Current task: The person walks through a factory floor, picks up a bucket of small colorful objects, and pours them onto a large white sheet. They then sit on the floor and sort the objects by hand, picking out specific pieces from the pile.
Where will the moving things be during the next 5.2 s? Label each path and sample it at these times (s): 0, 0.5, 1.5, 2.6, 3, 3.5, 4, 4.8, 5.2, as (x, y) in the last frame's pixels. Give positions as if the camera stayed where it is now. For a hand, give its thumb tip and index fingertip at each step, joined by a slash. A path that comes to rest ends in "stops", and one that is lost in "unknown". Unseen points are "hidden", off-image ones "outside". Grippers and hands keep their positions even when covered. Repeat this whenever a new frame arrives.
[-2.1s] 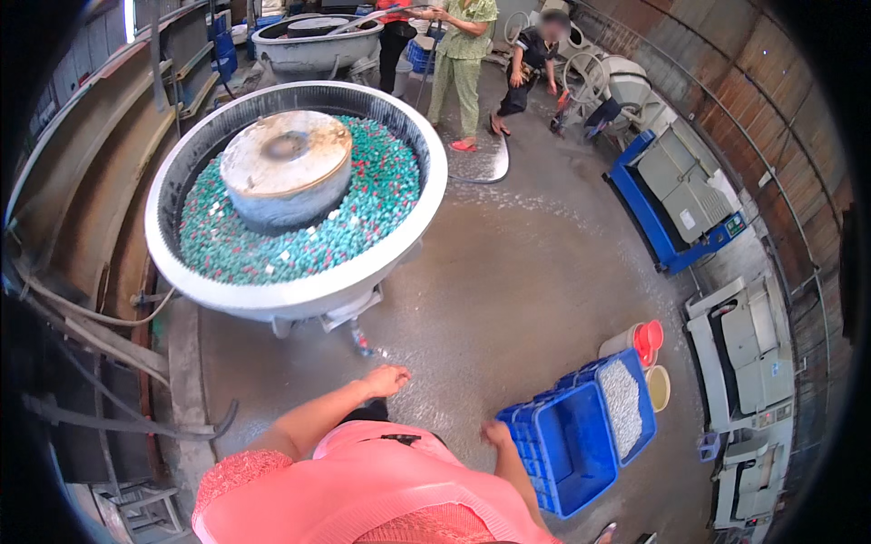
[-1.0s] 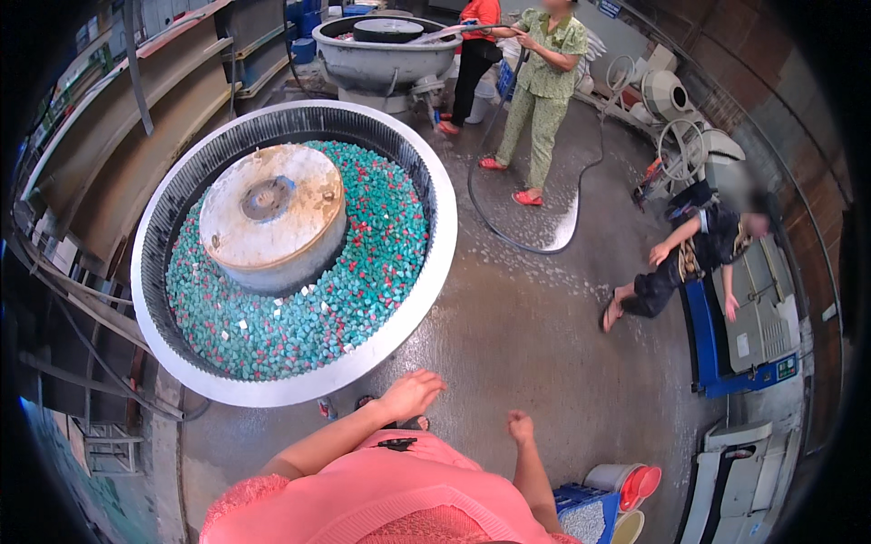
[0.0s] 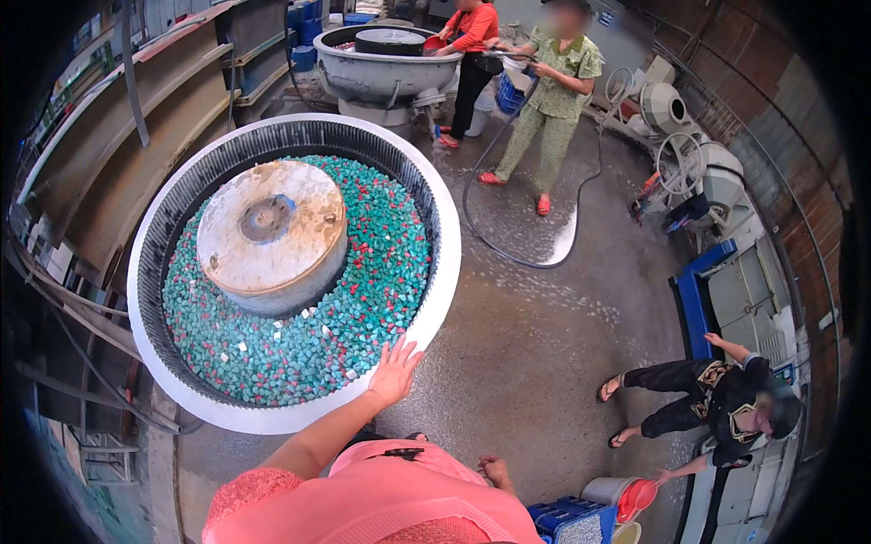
left hand: (410, 374)/(420, 353) (409, 377)/(419, 355) (407, 377)/(418, 356) (404, 377)/(415, 355) (461, 372)/(471, 351) (515, 257)/(521, 250) (546, 235)/(549, 234) (513, 213)/(505, 219) (529, 120)/(529, 120)
right hand: (483, 463)/(479, 459) (472, 467)/(471, 466) (472, 470)/(470, 470) (498, 471)/(497, 471) (506, 462)/(503, 464) (546, 391)/(542, 392) (555, 380)/(554, 382) (586, 169)/(583, 169) (593, 223)/(592, 228)

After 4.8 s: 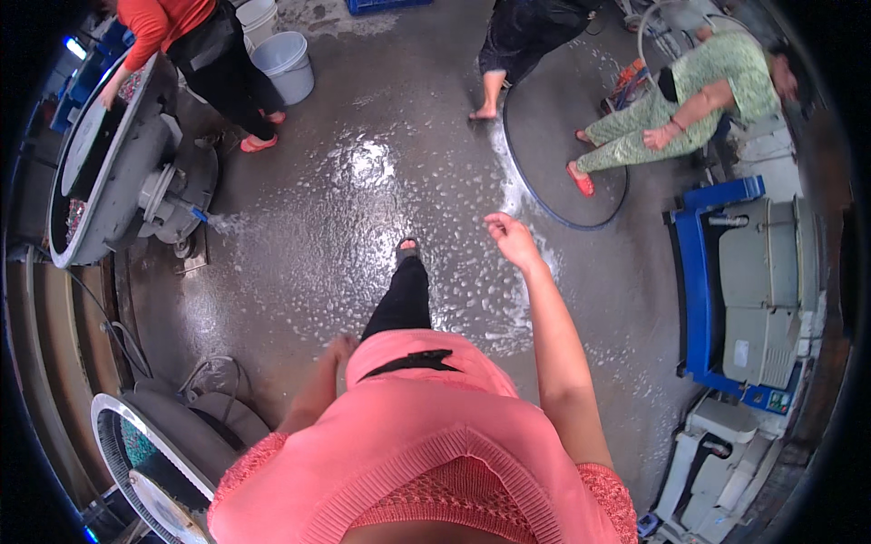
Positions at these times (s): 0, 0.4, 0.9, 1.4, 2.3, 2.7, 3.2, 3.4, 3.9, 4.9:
left hand: (355, 342)/(350, 345) (339, 109)/(342, 106) (397, 69)/(396, 72) (379, 135)/(375, 143) (325, 18)/(324, 25) (341, 13)/(342, 20) outside/(233, 3) outside outside outside
right hand: (495, 229)/(489, 220) (532, 282)/(530, 288) (527, 94)/(527, 98) (456, 21)/(452, 23) outside outside outside outside outside outside

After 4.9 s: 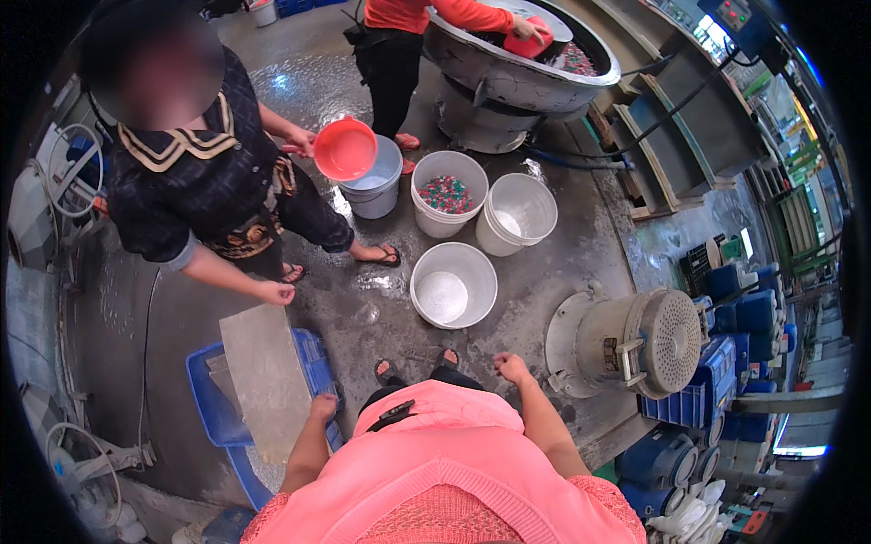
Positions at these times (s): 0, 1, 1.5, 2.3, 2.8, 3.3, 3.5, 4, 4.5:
left hand: (335, 400)/(338, 400) (364, 387)/(361, 387) (388, 372)/(385, 370) (400, 374)/(397, 372) (382, 358)/(382, 356) (336, 292)/(334, 297) (306, 261)/(307, 264) (323, 298)/(322, 288) (323, 302)/(322, 290)
right hand: (499, 364)/(496, 361) (507, 362)/(504, 363) (512, 362)/(508, 360) (519, 348)/(515, 346) (526, 345)/(522, 346) (476, 306)/(476, 312) (424, 266)/(422, 271) (434, 211)/(435, 229) (405, 255)/(420, 256)

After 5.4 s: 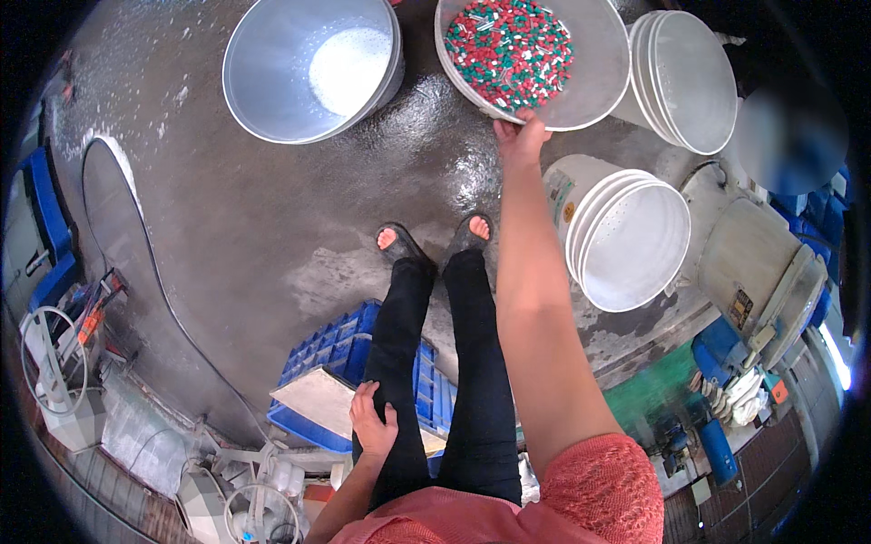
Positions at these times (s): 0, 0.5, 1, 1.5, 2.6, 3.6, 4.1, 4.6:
white perforated bucket with wire handle: (532, 54) (524, 62) (521, 70) (519, 66) (510, 155) (493, 163) (516, 150) (520, 153)
batch of small red, green and white pieces: (508, 53) (499, 61) (490, 74) (501, 61) (489, 143) (480, 143) (506, 139) (511, 140)
right hand: (519, 110)/(533, 110) (515, 125)/(523, 123) (515, 121)/(528, 119) (517, 122)/(527, 119) (457, 238)/(472, 213) (434, 200)/(435, 178) (424, 186)/(423, 169) (430, 188)/(429, 171)

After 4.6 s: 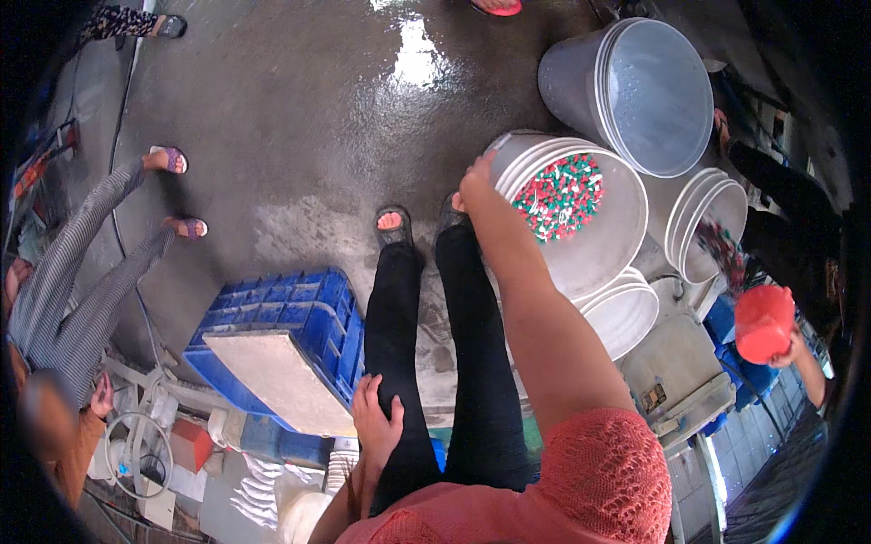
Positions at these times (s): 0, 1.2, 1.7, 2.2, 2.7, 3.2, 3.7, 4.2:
white perforated bucket with wire handle: (565, 215) (565, 225) (487, 140) outside hidden hidden hidden hidden
batch of small red, green and white pieces: (558, 197) (554, 211) (466, 133) outside hidden hidden hidden hidden
left hand: (396, 400)/(378, 378) (271, 418)/(272, 406) (57, 322)/(67, 322) unknown
right hand: (467, 196)/(471, 179) (607, 233)/(596, 237) (615, 171)/(604, 181) unknown

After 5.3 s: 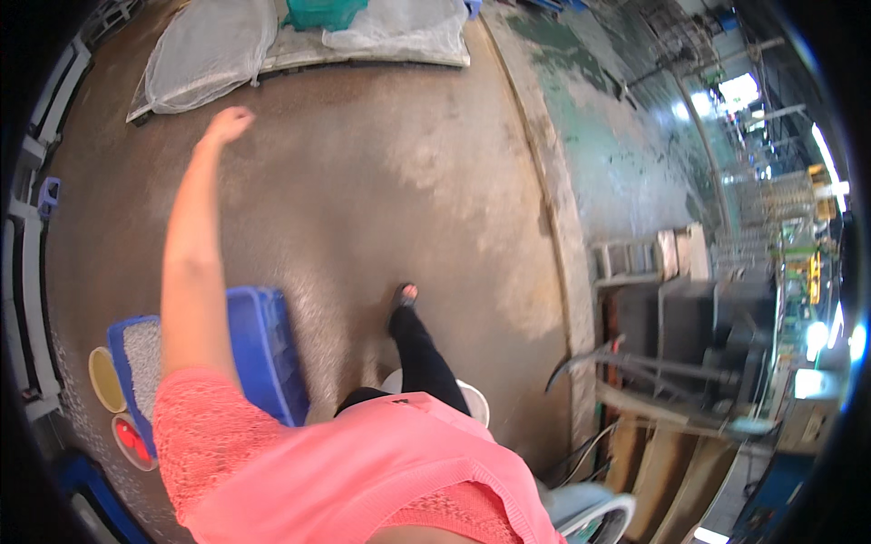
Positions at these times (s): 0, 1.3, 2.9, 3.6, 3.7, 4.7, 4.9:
white perforated bucket with wire handle: (442, 401) (463, 10) outside (409, 6) stops
batch of small red, green and white pieces: hidden (440, 39) hidden outside stops
left hand: (250, 120)/(250, 120) (432, 34)/(416, 38) (409, 6)/(401, 15) (406, 30)/(412, 39) (406, 29)/(412, 38) (408, 35)/(409, 39) (395, 37)/(394, 38)
right hand: (514, 410)/(509, 417) outside/(488, 3) outside outside outside outside outside

